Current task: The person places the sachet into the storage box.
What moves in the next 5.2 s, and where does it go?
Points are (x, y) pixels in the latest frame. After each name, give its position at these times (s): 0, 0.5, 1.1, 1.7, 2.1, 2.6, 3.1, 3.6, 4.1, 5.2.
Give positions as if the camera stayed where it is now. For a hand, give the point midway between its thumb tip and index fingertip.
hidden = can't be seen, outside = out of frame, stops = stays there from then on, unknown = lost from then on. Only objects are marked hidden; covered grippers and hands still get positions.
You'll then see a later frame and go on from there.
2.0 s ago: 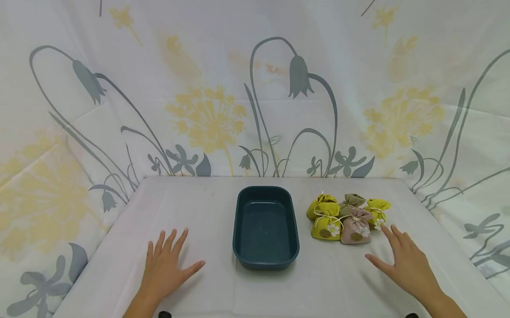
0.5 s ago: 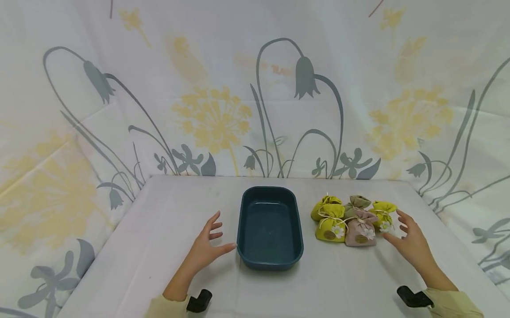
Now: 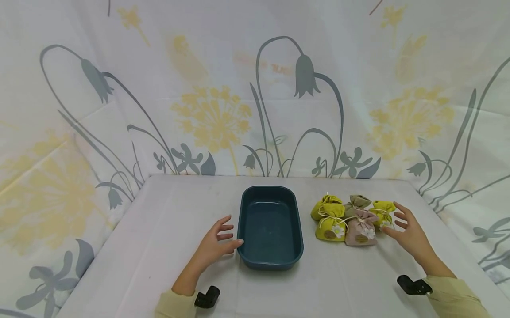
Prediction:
yellow cloth sachet: (382, 214) (382, 214) (383, 215) (389, 219) (402, 230) (407, 241) (390, 240) (365, 228) (343, 220) (309, 203)
right hand: (388, 213) (383, 212) (382, 213) (391, 216) (407, 225) (413, 235) (397, 233) (375, 222) (354, 214) (317, 196)

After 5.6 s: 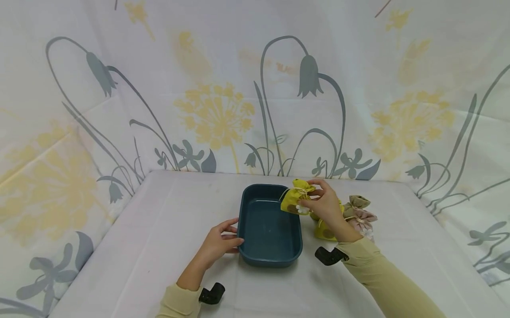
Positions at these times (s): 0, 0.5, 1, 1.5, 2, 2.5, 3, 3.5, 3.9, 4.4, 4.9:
yellow cloth sachet: (296, 198) (281, 193) (267, 194) (259, 196) stops
right hand: (304, 191) (289, 186) (272, 188) (264, 191) (264, 190) (270, 190) (276, 197) (288, 208) (300, 221) (321, 235) (342, 240)

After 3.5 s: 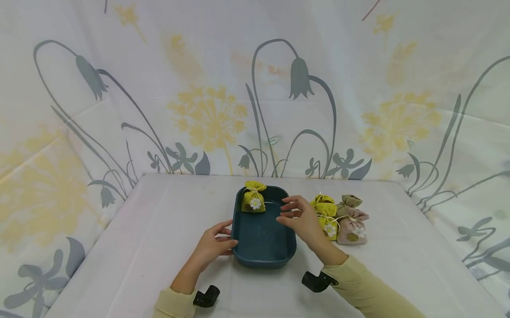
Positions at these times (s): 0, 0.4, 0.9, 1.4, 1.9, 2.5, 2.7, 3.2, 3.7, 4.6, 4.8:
pink cloth sachet: (352, 228) (352, 228) (352, 228) (352, 228) (352, 228) (352, 228) (352, 228) (352, 228) (349, 226) (353, 238) (356, 240)
right hand: (282, 209) (294, 222) (314, 234) (335, 239) (356, 237) (366, 227) (364, 225) (360, 223) (356, 224) (362, 235) (365, 237)

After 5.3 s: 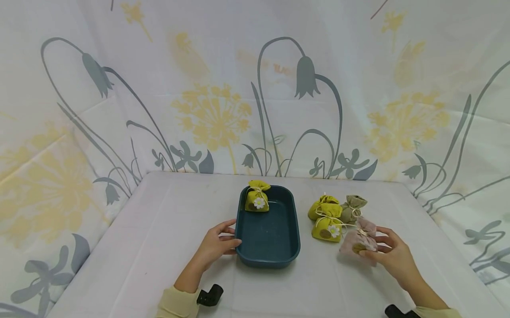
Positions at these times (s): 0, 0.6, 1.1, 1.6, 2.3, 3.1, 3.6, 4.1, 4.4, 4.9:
pink cloth sachet: (358, 242) (339, 230) (327, 222) (315, 214) (294, 206) (270, 204) (259, 205) (256, 209) stops
right hand: (366, 238) (347, 227) (336, 218) (323, 211) (302, 204) (275, 200) (264, 200) (260, 207) (261, 208) (269, 203)

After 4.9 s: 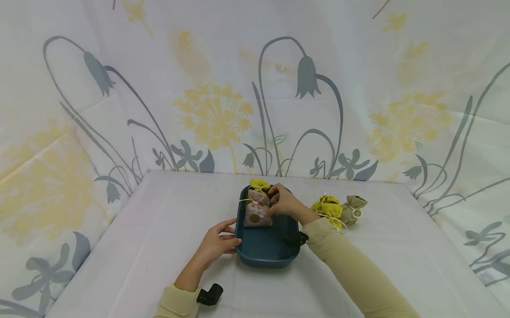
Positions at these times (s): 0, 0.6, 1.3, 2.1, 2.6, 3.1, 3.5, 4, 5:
yellow cloth sachet: (331, 218) (331, 218) (331, 218) (328, 224) (326, 226) (326, 225) (322, 217) (306, 209) (263, 217)
right hand: (269, 203) (278, 206) (310, 222) (339, 222) (332, 222) (333, 219) (329, 212) (311, 205) (267, 211)

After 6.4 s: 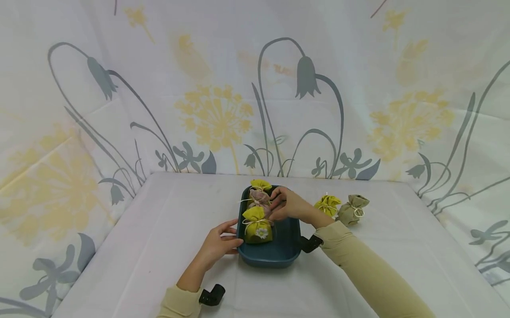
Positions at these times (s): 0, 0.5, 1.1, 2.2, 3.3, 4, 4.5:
grey-green cloth sachet: (351, 211) (351, 211) (351, 211) (351, 211) (349, 215) (352, 223) (347, 222)
right hand: (273, 207) (291, 207) (324, 211) (366, 204) (361, 203) (366, 207) (364, 208)

